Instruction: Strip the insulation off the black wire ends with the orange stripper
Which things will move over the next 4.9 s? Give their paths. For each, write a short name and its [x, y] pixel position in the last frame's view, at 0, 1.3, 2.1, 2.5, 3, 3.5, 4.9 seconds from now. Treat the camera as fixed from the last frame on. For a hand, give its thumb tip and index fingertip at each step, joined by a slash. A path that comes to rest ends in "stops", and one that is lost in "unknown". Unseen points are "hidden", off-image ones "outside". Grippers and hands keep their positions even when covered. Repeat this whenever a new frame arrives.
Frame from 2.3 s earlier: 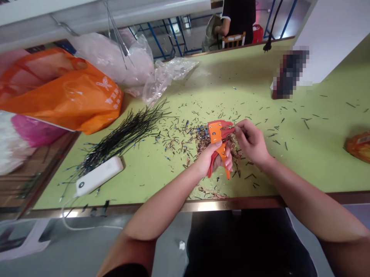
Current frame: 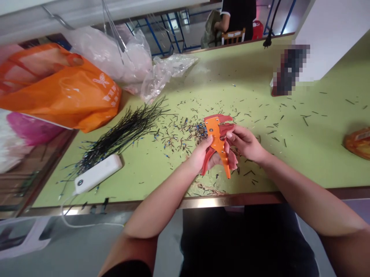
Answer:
orange wire stripper: [216, 135] [215, 137] [210, 130] [217, 135] [218, 136] [218, 135] [198, 126]
thin black wire: [232, 133] [230, 136] [235, 122] [237, 122] [237, 124] [237, 125] [246, 115]
left hand: [211, 135]/[222, 152] [213, 129]/[221, 157] [208, 123]/[218, 145] [216, 130]/[225, 149] [219, 133]/[225, 152] [219, 133]/[224, 151] [194, 118]/[206, 139]
right hand: [227, 134]/[224, 140] [222, 136]/[219, 141] [233, 121]/[232, 126] [233, 123]/[232, 127] [234, 127]/[234, 128] [234, 127]/[237, 133] [246, 112]/[244, 120]

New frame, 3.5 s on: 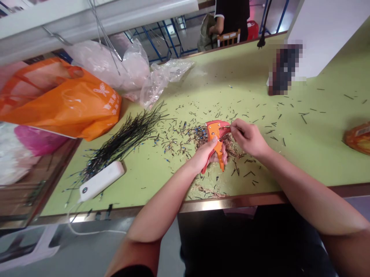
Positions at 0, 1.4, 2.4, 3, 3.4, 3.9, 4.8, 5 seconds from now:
orange wire stripper: [216, 138] [196, 129] [213, 139] [212, 138] [211, 136] [211, 135] [215, 139] [218, 138]
thin black wire: [234, 126] [242, 116] [228, 139] [228, 137] [232, 127] [232, 124] stops
left hand: [217, 135]/[223, 153] [191, 122]/[204, 142] [207, 132]/[220, 159] [208, 131]/[215, 158] [205, 128]/[219, 153] [205, 129]/[222, 150] [210, 142]/[229, 152] [219, 145]/[221, 144]
right hand: [232, 129]/[235, 135] [242, 113]/[241, 121] [221, 140]/[220, 145] [221, 137]/[219, 142] [228, 127]/[227, 132] [231, 124]/[229, 129] [235, 127]/[228, 131] [236, 127]/[228, 129]

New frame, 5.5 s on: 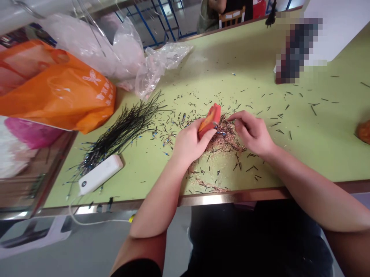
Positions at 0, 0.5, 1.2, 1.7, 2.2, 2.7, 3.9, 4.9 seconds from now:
orange wire stripper: [209, 122] [207, 124] [212, 127] [214, 128] [214, 127] [216, 128] [212, 129] [217, 131]
thin black wire: [231, 119] [227, 125] [227, 130] [227, 130] [226, 132] [225, 131] [235, 117] [236, 117]
left hand: [215, 127]/[211, 124] [199, 119]/[223, 126] [204, 126]/[226, 126] [209, 127]/[228, 131] [209, 127]/[226, 128] [213, 129]/[227, 132] [203, 119]/[224, 141] [217, 126]/[220, 148]
right hand: [237, 120]/[228, 123] [233, 129]/[223, 128] [233, 131]/[229, 132] [229, 134]/[228, 133] [227, 136]/[227, 134] [227, 136]/[225, 134] [233, 118]/[235, 119] [231, 116]/[233, 121]

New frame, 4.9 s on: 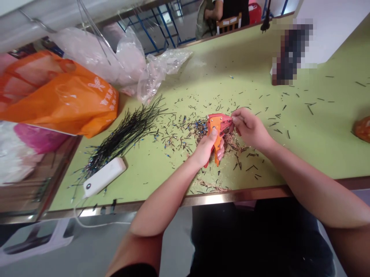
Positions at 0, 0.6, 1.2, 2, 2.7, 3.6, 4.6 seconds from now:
orange wire stripper: [216, 132] [216, 133] [209, 127] [210, 128] [171, 105] [169, 103] [190, 113]
thin black wire: [235, 118] [235, 117] [232, 116] [228, 114] hidden hidden hidden
thin black wire: hidden hidden hidden hidden hidden [211, 112] [223, 101]
right hand: [230, 117]/[231, 122] [231, 117]/[233, 120] [218, 154]/[210, 143] [236, 114]/[228, 105] [237, 113]/[232, 114] [211, 113]/[213, 114] [226, 105]/[224, 103]

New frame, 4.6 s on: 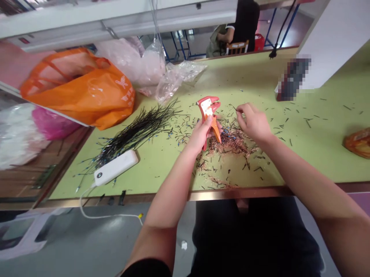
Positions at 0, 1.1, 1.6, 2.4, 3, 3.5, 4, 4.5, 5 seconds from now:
orange wire stripper: [209, 115] [224, 131] [224, 132] [227, 131] [230, 133] [230, 135] [230, 136] [223, 130] [227, 135]
thin black wire: [236, 109] [247, 122] [248, 122] [246, 126] [244, 133] [243, 134] [244, 134] [245, 125] [246, 125]
left hand: [212, 113]/[217, 119] [233, 134]/[231, 140] [233, 134]/[227, 140] [232, 136]/[236, 139] [235, 140]/[238, 145] [238, 141]/[237, 144] [243, 141]/[232, 151] [231, 135]/[230, 137] [234, 141]/[232, 140]
right hand: [239, 113]/[236, 111] [248, 125]/[243, 126] [251, 122]/[246, 125] [244, 127]/[241, 130] [238, 135]/[236, 138] [236, 136]/[233, 137] [237, 135]/[230, 135] [243, 126]/[241, 128] [244, 125]/[245, 126]

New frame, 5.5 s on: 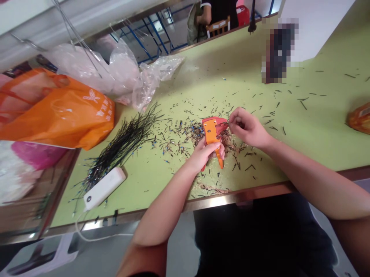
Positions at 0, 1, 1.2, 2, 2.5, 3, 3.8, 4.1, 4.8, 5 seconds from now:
orange wire stripper: [212, 135] [213, 135] [212, 136] [209, 132] [210, 132] [209, 133] [211, 135] [211, 135] [202, 132] [186, 125]
thin black wire: [232, 122] [232, 120] [229, 123] [229, 118] [229, 114] [231, 116] [232, 117] [232, 118] [241, 109] [251, 97]
left hand: [222, 143]/[220, 143] [225, 137]/[220, 148] [214, 128]/[217, 147] unknown
right hand: [230, 128]/[231, 125] [228, 123]/[234, 130] [222, 124]/[232, 133] [218, 156]/[206, 153] [231, 113]/[225, 107] [231, 117]/[227, 124] [232, 119]/[231, 123] [230, 121]/[229, 125] [242, 106]/[241, 114] [251, 95]/[250, 99]

